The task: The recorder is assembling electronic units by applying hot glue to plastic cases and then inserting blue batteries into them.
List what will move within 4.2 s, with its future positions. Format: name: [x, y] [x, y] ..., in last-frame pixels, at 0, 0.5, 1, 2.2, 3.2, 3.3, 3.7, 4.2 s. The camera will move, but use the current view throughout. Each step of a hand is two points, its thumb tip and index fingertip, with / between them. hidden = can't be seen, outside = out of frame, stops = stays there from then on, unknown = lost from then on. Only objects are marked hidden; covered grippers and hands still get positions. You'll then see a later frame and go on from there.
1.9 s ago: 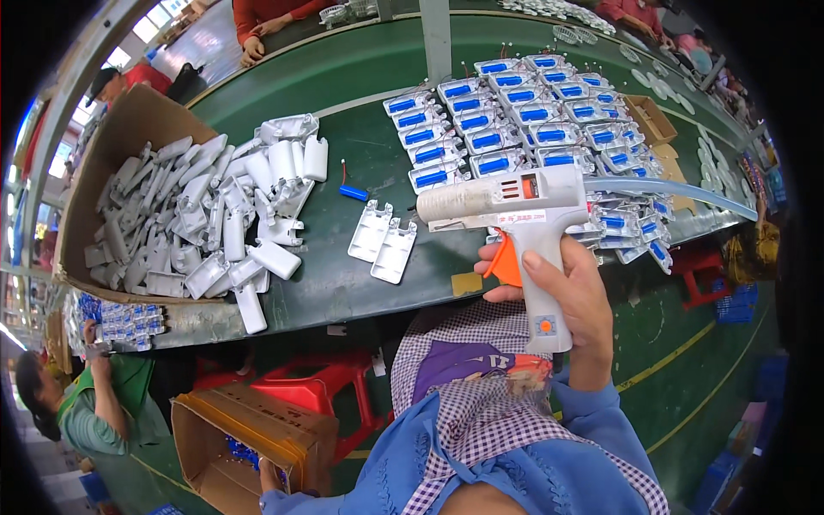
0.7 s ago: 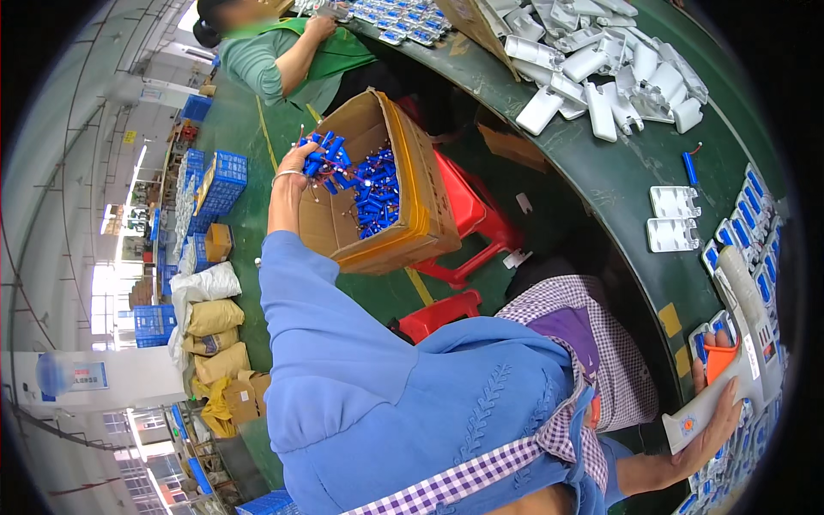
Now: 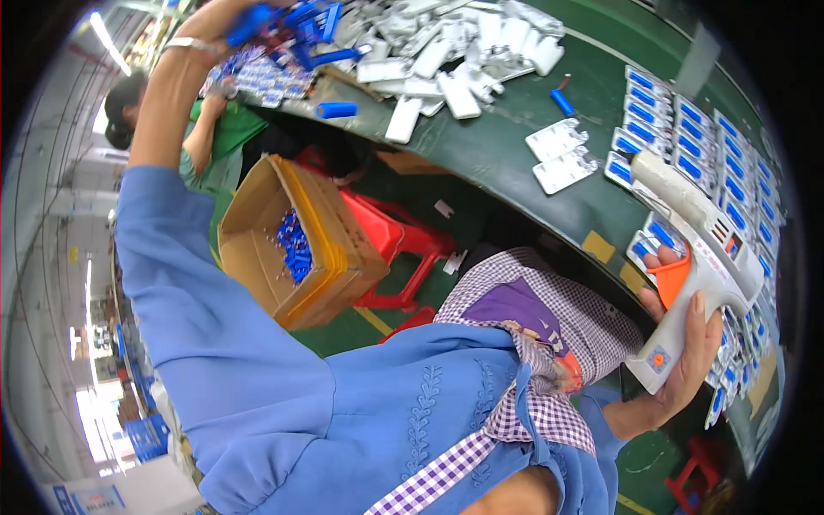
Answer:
white hot glue gun with orange trigger: [706, 264] [711, 292] [713, 281] [698, 266] [680, 247] [678, 243] [638, 186] [628, 178]
bunch of blue batteries: [294, 31] [582, 28] [573, 69] [564, 62] stops
blue battery with wire: hidden hidden hidden hidden [488, 96] [492, 123] [498, 127] [514, 115]
left hand: [257, 10]/[261, 1] [597, 13]/outside [580, 68]/[582, 42] [559, 109]/[562, 105] [491, 98]/[480, 83] [494, 126]/[489, 108] [496, 136]/[493, 124] [513, 123]/[505, 113]
right hand: [700, 288]/[692, 251] [703, 322]/[701, 288] [701, 306]/[697, 278] [690, 295]/[686, 262] [677, 275]/[670, 246] [671, 264]/[666, 237] [629, 198]/[622, 188] [615, 198]/[609, 194]

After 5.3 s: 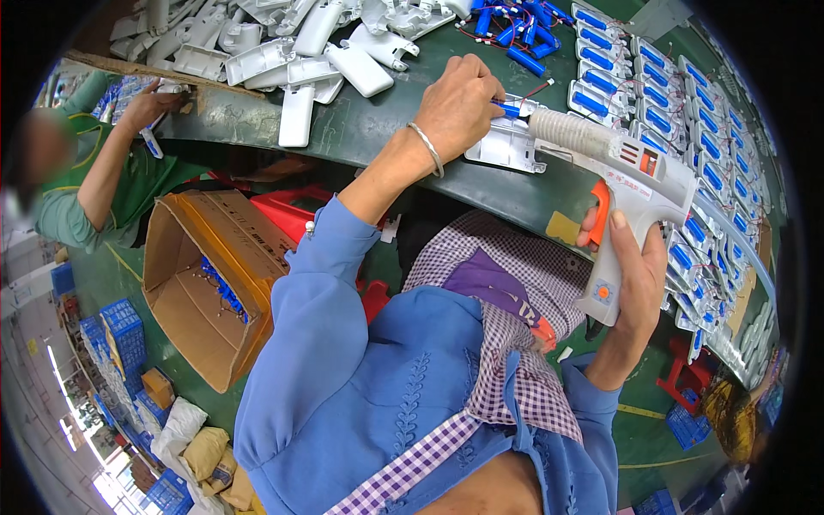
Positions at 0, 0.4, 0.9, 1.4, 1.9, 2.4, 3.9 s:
white hot glue gun with orange trigger: [631, 184] [632, 171] [655, 172] [643, 182] [627, 158] [630, 170] [598, 200]
blue battery with wire: [525, 62] [525, 62] [525, 62] [525, 62] [525, 62] [525, 62] [417, 110]
left hand: [498, 110]/[497, 97] [502, 108]/[497, 92] [728, 291]/[731, 274] [553, 82]/[548, 67] [504, 99]/[494, 90] [500, 95]/[490, 90] [434, 101]/[429, 98]
right hand: [618, 211]/[605, 195] [620, 198]/[606, 181] [655, 249]/[665, 238] [633, 214]/[622, 180] [617, 184]/[602, 162] [616, 197]/[602, 178] [590, 231]/[575, 200]

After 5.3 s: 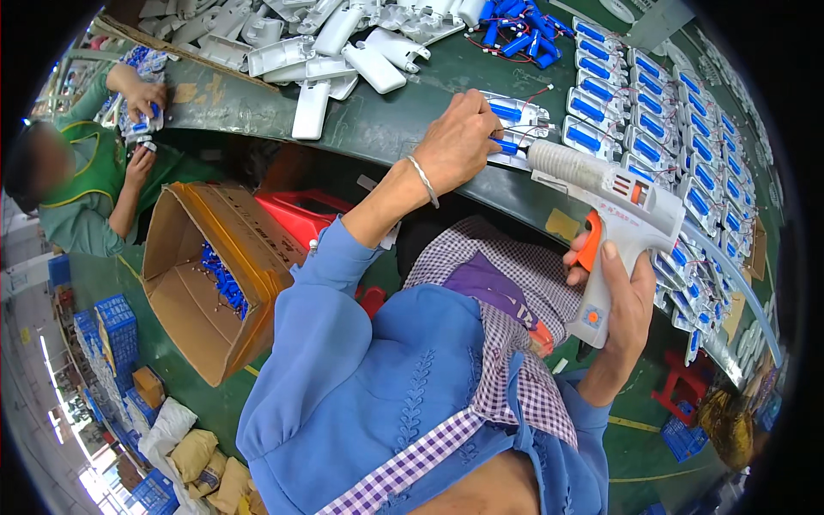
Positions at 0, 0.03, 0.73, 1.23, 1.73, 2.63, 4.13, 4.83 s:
white hot glue gun with orange trigger: [623, 214] [623, 211] [615, 222] [653, 240] [697, 268] [681, 247] [674, 235] [674, 240]
blue battery with wire: [505, 112] [505, 112] [505, 112] [497, 112] [516, 131] [575, 164] stops
blue battery with wire: [505, 147] [505, 147] [506, 148] [499, 145] [516, 166] [565, 195] stops
white plastic case: [514, 115] [514, 115] [514, 115] [510, 116] [530, 136] [580, 168] stops
white plastic case: [512, 152] [512, 152] [512, 152] [513, 149] [530, 171] [570, 198] stops
white plastic case: hidden hidden hidden hidden hidden hidden [414, 90] [471, 101]
white plastic case: [373, 67] [373, 67] [373, 67] [373, 67] [373, 67] hidden [460, 120] [481, 134]
left hand: [495, 148]/[495, 135] [495, 148]/[495, 135] [496, 146]/[496, 134] [488, 130]/[486, 122] [500, 144]/[497, 140] [429, 92]/[419, 51] [466, 134]/[442, 106] [475, 161]/[470, 142]
right hand: [610, 241]/[597, 221] [609, 237]/[596, 219] [602, 247]/[590, 232] [642, 266]/[629, 229] [693, 294]/[681, 252] [676, 284]/[666, 245] [663, 268]/[657, 230] [663, 273]/[658, 233]

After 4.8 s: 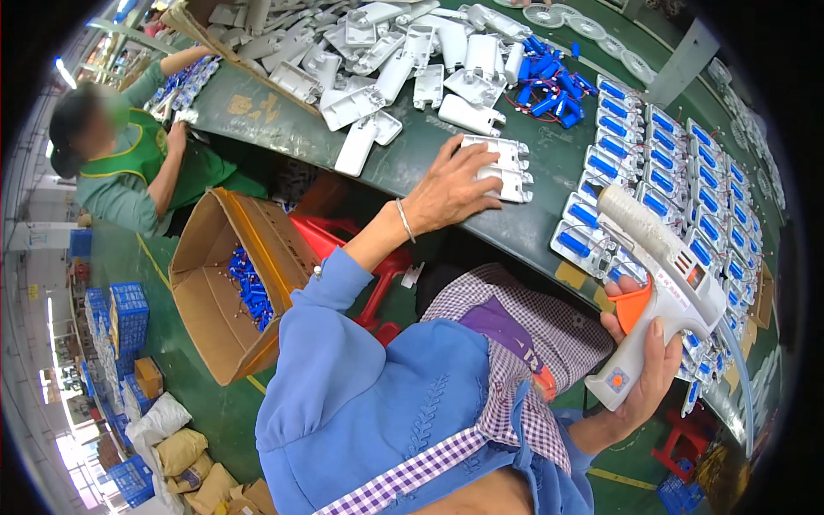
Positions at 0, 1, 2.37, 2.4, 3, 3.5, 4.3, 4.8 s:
white hot glue gun with orange trigger: [669, 283] [683, 290] [674, 287] [672, 286] [615, 223] [587, 199] [613, 217] [616, 210]
blue battery with wire: hidden hidden [557, 26] [553, 26] [438, 146] [435, 144] [519, 157] [520, 165]
white plastic case: [496, 153] [516, 163] stops
white plastic case: [502, 184] [515, 196] stops
left hand: [496, 209]/[493, 191] [556, 27]/[553, 33] [561, 23]/[559, 29] [558, 17]/[557, 24] [452, 142]/[447, 131] [437, 151]/[430, 138] [515, 159]/[512, 146] [513, 165]/[510, 152]
right hand: [657, 314]/[655, 278] [668, 313]/[665, 281] [665, 312]/[658, 278] [665, 311]/[659, 277] [607, 246]/[597, 224] [574, 222]/[568, 211] [604, 239]/[594, 226] [605, 229]/[597, 218]

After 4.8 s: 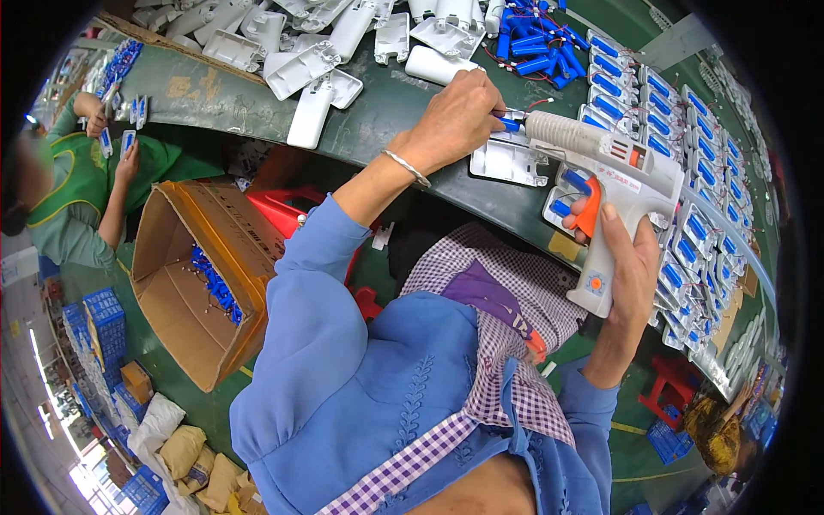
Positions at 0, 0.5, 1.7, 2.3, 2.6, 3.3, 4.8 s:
white hot glue gun with orange trigger: [621, 184] [620, 188] [631, 211] [633, 215] [618, 217] [594, 216] [614, 231]
blue battery with wire: hidden hidden hidden [462, 13] [415, 104] [416, 103] [493, 134]
left hand: [498, 124]/[494, 109] [496, 121]/[492, 109] [538, 71]/[521, 59] [455, 8]/[455, 6] [415, 106]/[407, 94] [417, 110]/[404, 98] [480, 142]/[479, 123]
right hand: [610, 205]/[597, 189] [608, 211]/[597, 195] [628, 235]/[608, 202] [627, 243]/[608, 209] [614, 248]/[594, 215] [585, 244]/[571, 225] [604, 255]/[589, 236]

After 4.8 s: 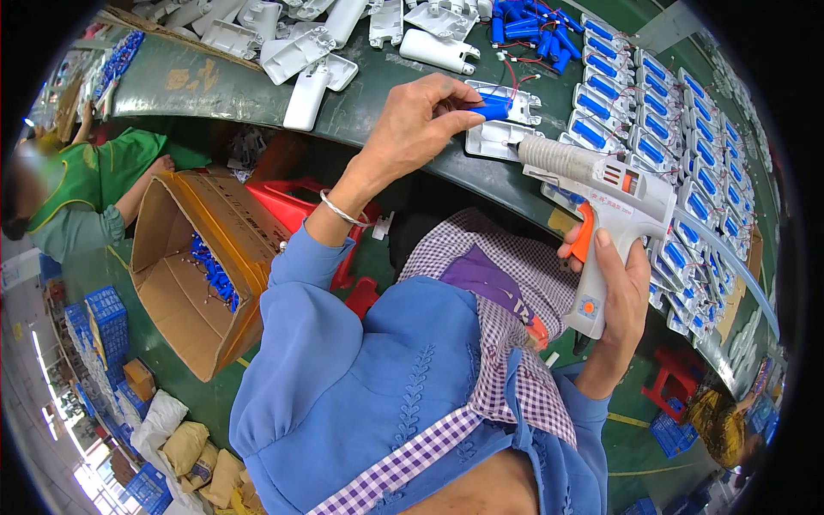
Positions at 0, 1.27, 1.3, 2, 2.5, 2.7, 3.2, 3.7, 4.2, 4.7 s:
white hot glue gun with orange trigger: [614, 206] [619, 191] [619, 191] [617, 213] [635, 221] [643, 228] [724, 299] [727, 343] [713, 359] [715, 349]
blue battery with wire: [496, 100] [496, 100] [496, 100] [496, 100] [495, 96] [504, 100] [499, 99] [684, 86] [678, 54] hidden
blue battery with wire: [488, 112] [502, 138] [502, 139] [500, 139] [488, 131] [487, 133] [481, 131] [663, 101] [661, 58] hidden
white plastic case: [507, 103] [507, 103] [507, 103] [507, 103] [509, 101] [519, 104] [516, 104] [695, 98] [686, 62] [669, 72]
white plastic case: [501, 140] [501, 140] [501, 140] [501, 140] [514, 135] [520, 140] [518, 139] [698, 126] [688, 79] [669, 87]
left hand: [475, 120]/[474, 101] [493, 139]/[491, 124] [493, 140]/[491, 124] [491, 139]/[491, 123] [486, 123]/[480, 108] [480, 117]/[474, 106] [469, 114]/[467, 111] [663, 83]/[651, 71] [659, 43]/[653, 39] [646, 59]/[644, 56]
right hand: [605, 230]/[589, 213] [609, 217]/[594, 199] [610, 217]/[594, 200] [608, 241]/[594, 223] [632, 251]/[614, 215] [637, 257]/[621, 219] [720, 329]/[715, 280] [718, 371]/[718, 330] [704, 379]/[706, 346] [707, 366]/[708, 335]

